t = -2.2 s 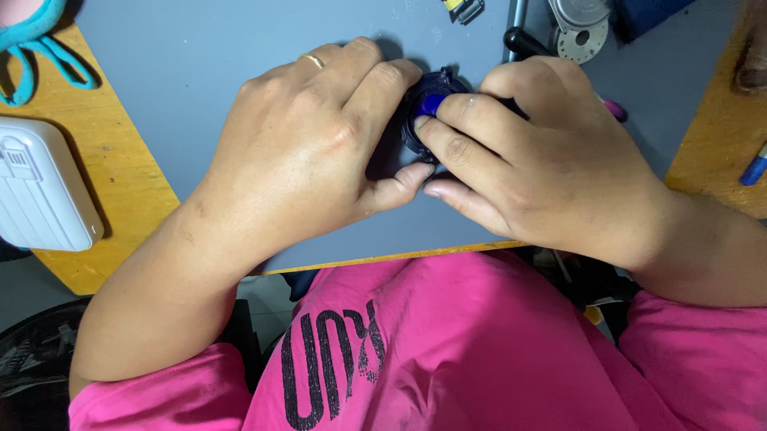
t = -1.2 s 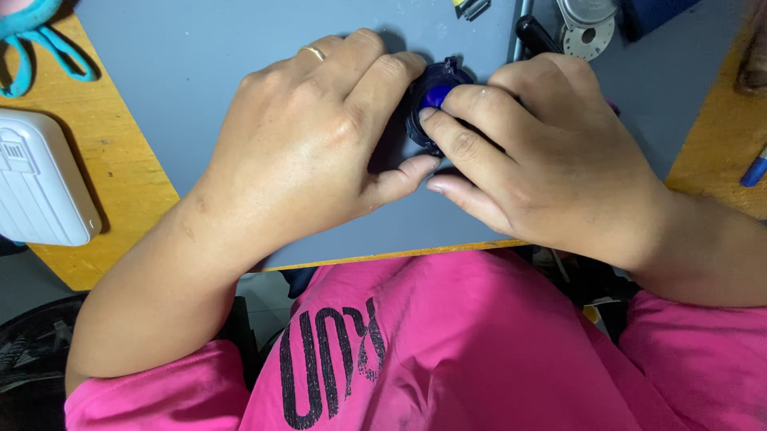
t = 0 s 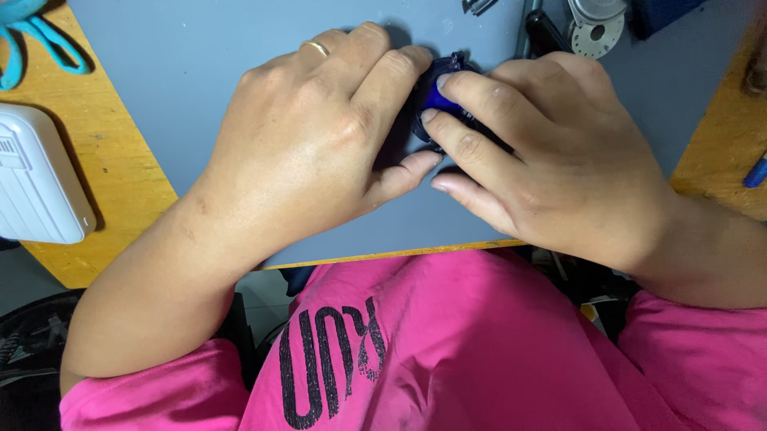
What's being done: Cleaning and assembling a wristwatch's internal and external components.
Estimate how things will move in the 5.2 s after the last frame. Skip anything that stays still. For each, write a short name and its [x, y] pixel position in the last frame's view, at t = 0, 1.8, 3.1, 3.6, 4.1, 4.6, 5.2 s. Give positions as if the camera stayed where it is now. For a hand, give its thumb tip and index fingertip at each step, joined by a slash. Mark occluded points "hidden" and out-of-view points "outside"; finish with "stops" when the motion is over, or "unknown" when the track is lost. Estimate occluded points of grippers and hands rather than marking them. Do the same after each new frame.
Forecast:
dark watch case with blue crystal: [446, 101] outside outside stops
navy cleaning cloth: [665, 14] hidden hidden [505, 214] [538, 281] [543, 251] [529, 256]
left hand: [437, 153]/[417, 59] [397, 125]/[407, 35] [490, 212]/[500, 180] [479, 259]/[447, 250] [524, 288]/[422, 246] [495, 238]/[483, 220] [470, 212]/[498, 157]

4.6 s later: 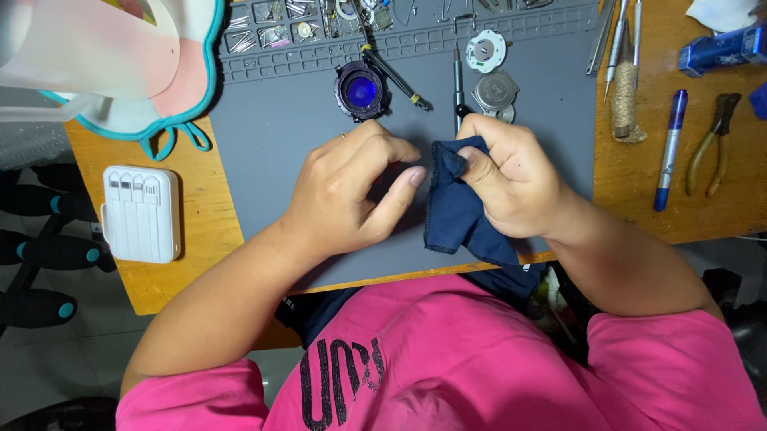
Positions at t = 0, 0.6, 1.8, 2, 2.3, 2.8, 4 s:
dark round watch dial: hidden [437, 156] [428, 153] [419, 155] hidden hidden [429, 153]
navy cleaning cloth: [461, 206] [451, 203] [432, 188] [434, 194] [431, 200] [432, 196] [426, 179]
left hand: [417, 168]/[411, 160] [408, 162]/[415, 137] [417, 160]/[413, 155] [420, 164]/[413, 163] [418, 165]/[418, 165] [422, 171]/[429, 156] [414, 164]/[413, 156]
right hand: [457, 154]/[468, 169] [452, 149]/[469, 169] [441, 158]/[441, 151] [442, 161]/[454, 171] [431, 175]/[435, 164] [435, 171]/[450, 168] [427, 177]/[446, 158]

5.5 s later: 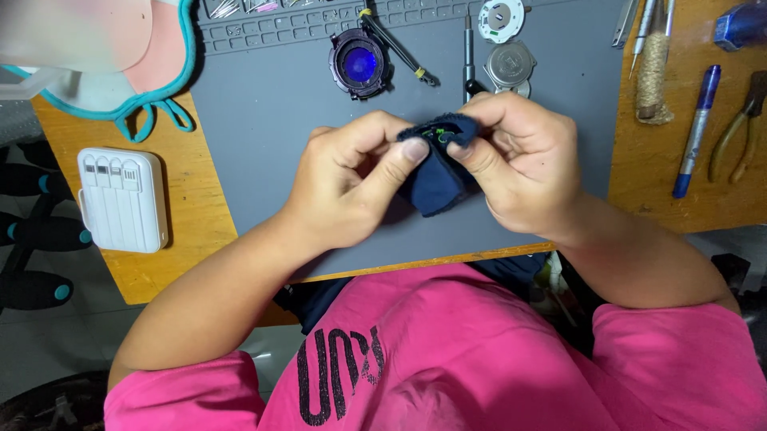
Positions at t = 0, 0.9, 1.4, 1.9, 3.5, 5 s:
dark round watch dial: [440, 134] [439, 147] [452, 148] hidden hidden [415, 131]
navy cleaning cloth: [437, 168] [451, 173] [449, 171] [454, 185] [445, 193] [619, 84]
left hand: [423, 148]/[420, 155] [430, 166]/[437, 146] [429, 163]/[431, 138] [394, 152]/[407, 121] [435, 172]/[446, 134] [428, 155]/[410, 102]
right hand: [454, 142]/[460, 135] [454, 141]/[470, 143] [467, 123]/[484, 136] [462, 129]/[459, 138] [424, 181]/[447, 174] [527, 47]/[534, 47]

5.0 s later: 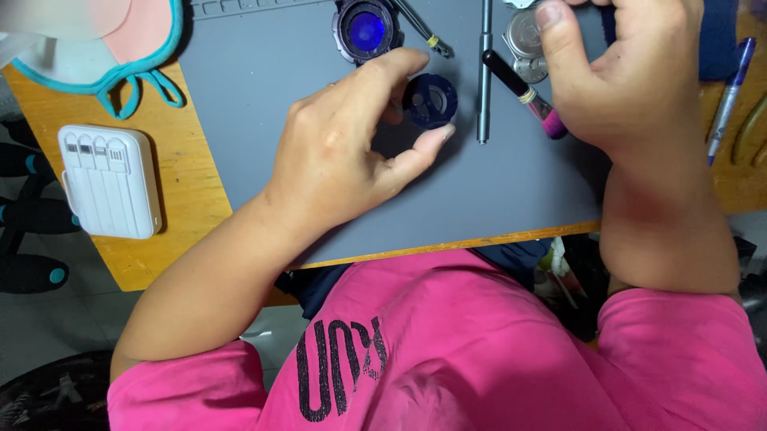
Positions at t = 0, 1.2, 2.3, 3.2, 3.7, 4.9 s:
dark watch case with blue crystal: [366, 29] [366, 29] [366, 29] [436, 108] [435, 108] [430, 114]
dark round watch dial: [429, 101] [433, 138] [452, 115] [441, 125] [438, 122] [434, 122]
left hand: [443, 128]/[425, 65] [465, 175]/[394, 132] [445, 132]/[396, 97] [433, 160]/[413, 55] [434, 153]/[407, 85] [433, 158]/[405, 89]
right hand: [557, 2]/[564, 3] [452, 168]/[454, 142] [451, 143]/[471, 95] [439, 145]/[439, 123] [441, 149]/[440, 132] [435, 142]/[450, 131]

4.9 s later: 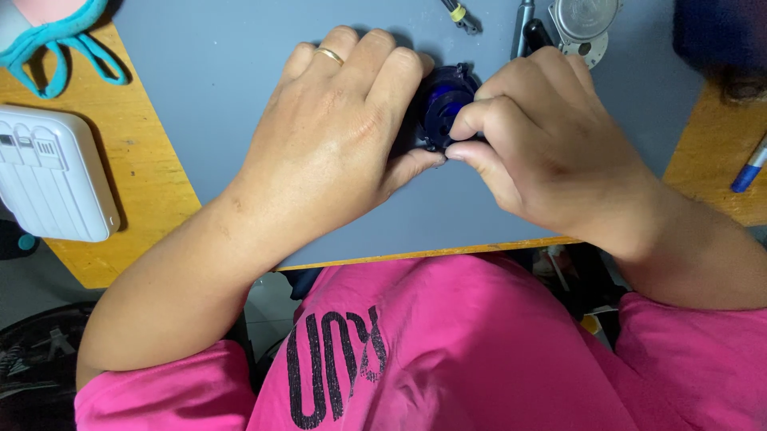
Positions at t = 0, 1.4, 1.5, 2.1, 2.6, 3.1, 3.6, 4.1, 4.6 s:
dark watch case with blue crystal: [446, 108] [448, 109] [449, 109] [448, 106] [453, 104] [479, 161] [487, 175] [496, 191] [496, 191]
dark round watch dial: [449, 116] [449, 112] [449, 111] [448, 107] [451, 105] [480, 161] [487, 175] [496, 191] [496, 191]
white-rimmed watch movement: hidden hidden hidden hidden hidden outside [582, 78] [531, 41] outside
left hand: [445, 163]/[415, 74] [448, 160]/[419, 76] [449, 158]/[418, 78] [452, 156]/[419, 70] [449, 166]/[436, 58] [488, 195]/[456, 80] [585, 181]/[690, 30] [530, 60]/[522, 7] [512, 18]/outside
right hand: [450, 141]/[469, 130] [447, 134]/[468, 124] [449, 132]/[469, 125] [444, 139]/[454, 117] [552, 21]/[601, 35] unknown

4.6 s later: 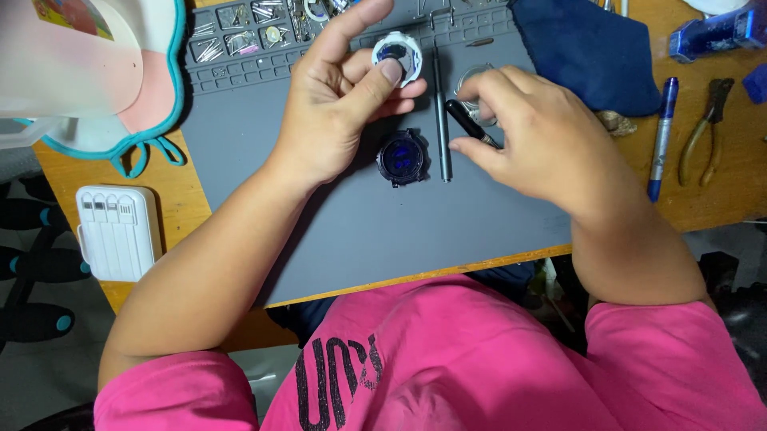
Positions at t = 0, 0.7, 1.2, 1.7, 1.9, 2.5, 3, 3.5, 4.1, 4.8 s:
white-rimmed watch movement: [397, 59] [418, 71] [417, 64] [412, 74] [418, 74] [415, 73] [418, 78] [410, 73] [412, 72] [418, 74]
pink-bristled brush with black handle: [478, 134] [542, 52] [490, 68] [498, 71] [512, 65] [509, 57] [477, 88] [499, 74] [517, 55] [498, 93]
left hand: [395, 72]/[390, 19] [430, 100]/[410, 54] [413, 92]/[420, 33] [422, 99]/[417, 39] [421, 102]/[423, 41] [416, 94]/[416, 49] [418, 99]/[414, 59] [414, 95]/[405, 56] [413, 96]/[407, 53] [420, 100]/[415, 53]
right hand: [459, 147]/[468, 102] [536, 42]/[558, 28] [490, 59]/[509, 43] [501, 58]/[522, 50] [512, 51]/[532, 42] [503, 51]/[515, 45] [486, 75]/[488, 64] [495, 80]/[496, 63] [502, 51]/[510, 50] [487, 91]/[498, 76]

